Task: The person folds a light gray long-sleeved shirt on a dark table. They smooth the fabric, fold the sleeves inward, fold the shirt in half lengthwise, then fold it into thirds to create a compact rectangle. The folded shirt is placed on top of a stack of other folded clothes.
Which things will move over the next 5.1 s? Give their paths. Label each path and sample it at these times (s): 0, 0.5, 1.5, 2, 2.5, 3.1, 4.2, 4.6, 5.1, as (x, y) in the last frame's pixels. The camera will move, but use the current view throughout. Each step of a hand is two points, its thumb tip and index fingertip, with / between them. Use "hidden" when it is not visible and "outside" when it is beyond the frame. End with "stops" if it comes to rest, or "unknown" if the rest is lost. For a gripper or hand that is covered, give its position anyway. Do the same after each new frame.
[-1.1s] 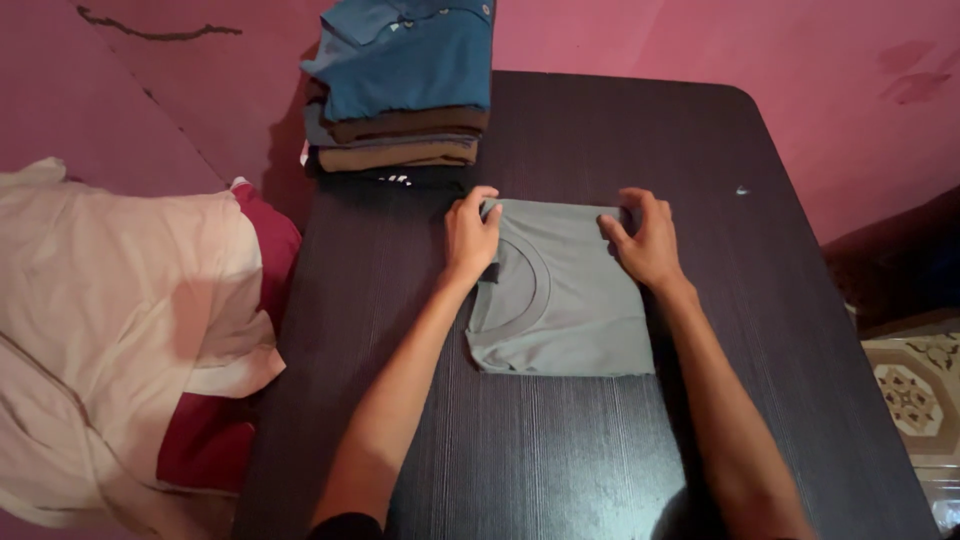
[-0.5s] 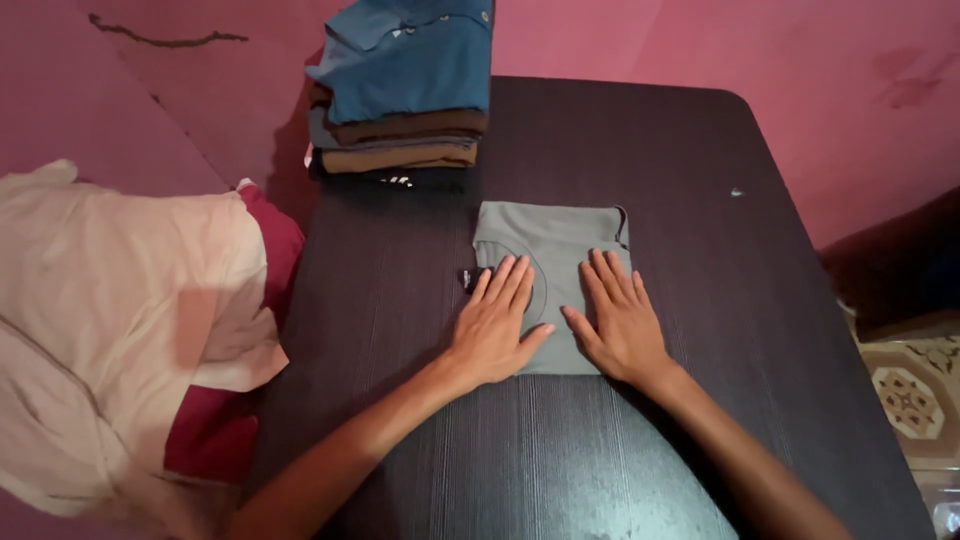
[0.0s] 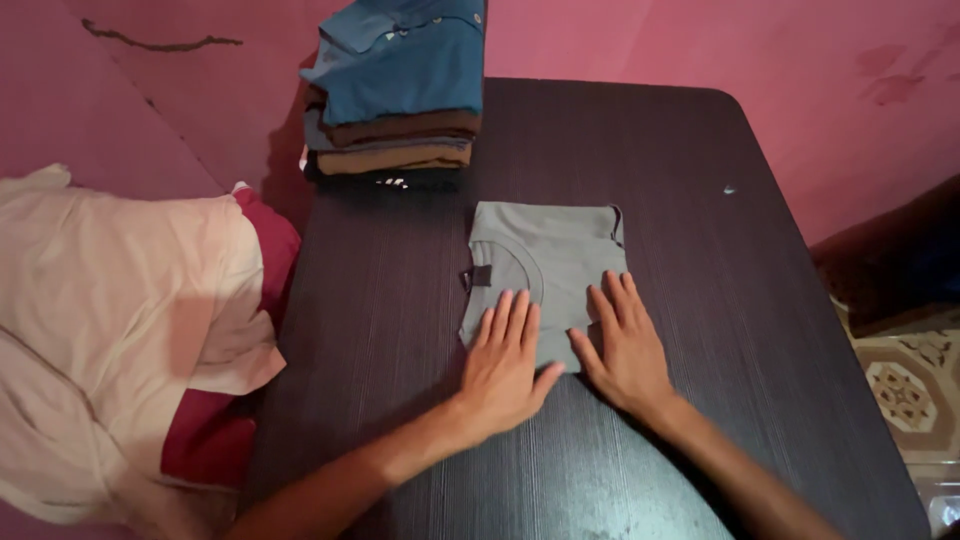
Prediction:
folded light gray shirt: (547, 283) (546, 278) (543, 168) (536, 137) (537, 117) (545, 114) (585, 98) (595, 39) outside
left hand: (562, 367)/(535, 308) (553, 359)/(544, 306) (535, 217)/(542, 187) (530, 181)/(536, 153) (531, 156)/(527, 126) (517, 137)/(514, 120) (541, 128)/(535, 85) (539, 71)/(533, 12) (393, 25)/outside
right hand: (571, 332)/(593, 289) (566, 331)/(580, 286) (560, 207)/(573, 177) (551, 171)/(564, 144) (552, 147)/(562, 120) (581, 131)/(580, 114) (613, 124)/(624, 82) (630, 68)/(650, 8) (518, 9)/outside

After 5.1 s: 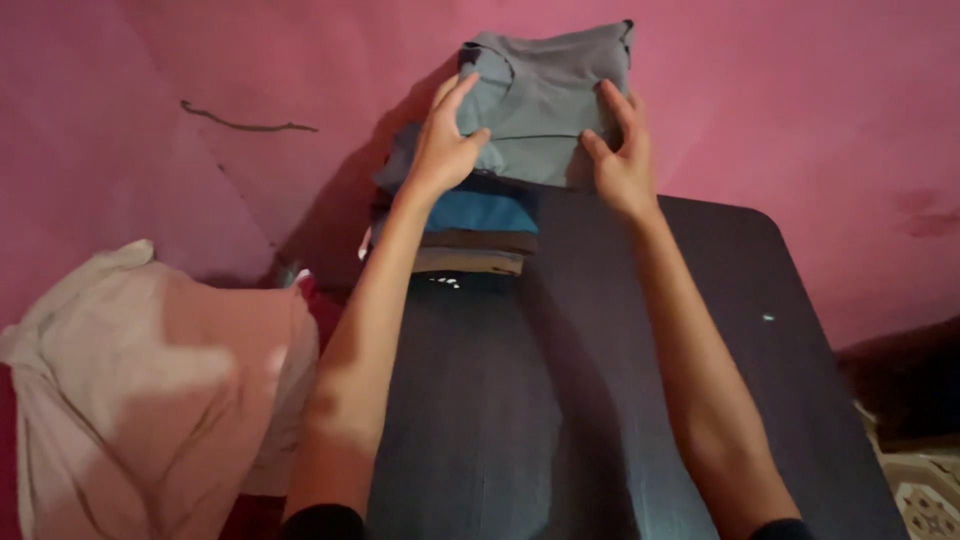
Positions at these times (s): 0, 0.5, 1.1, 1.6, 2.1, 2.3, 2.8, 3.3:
folded light gray shirt: (543, 110) (471, 152) (466, 150) (478, 156) stops
left hand: (480, 136)/(476, 78) (418, 201)/(403, 154) (407, 205)/(394, 156) (554, 239)/(555, 187) (552, 234)/(561, 205) (489, 186)/(495, 162) (472, 192)/(465, 148) (478, 192)/(469, 148)
right hand: (588, 139)/(601, 84) (509, 175)/(518, 129) (537, 97)/(536, 92) (539, 109)/(544, 79) (548, 110)/(557, 80) (543, 114)/(543, 95) (510, 141)/(539, 110) (511, 143)/(540, 111)

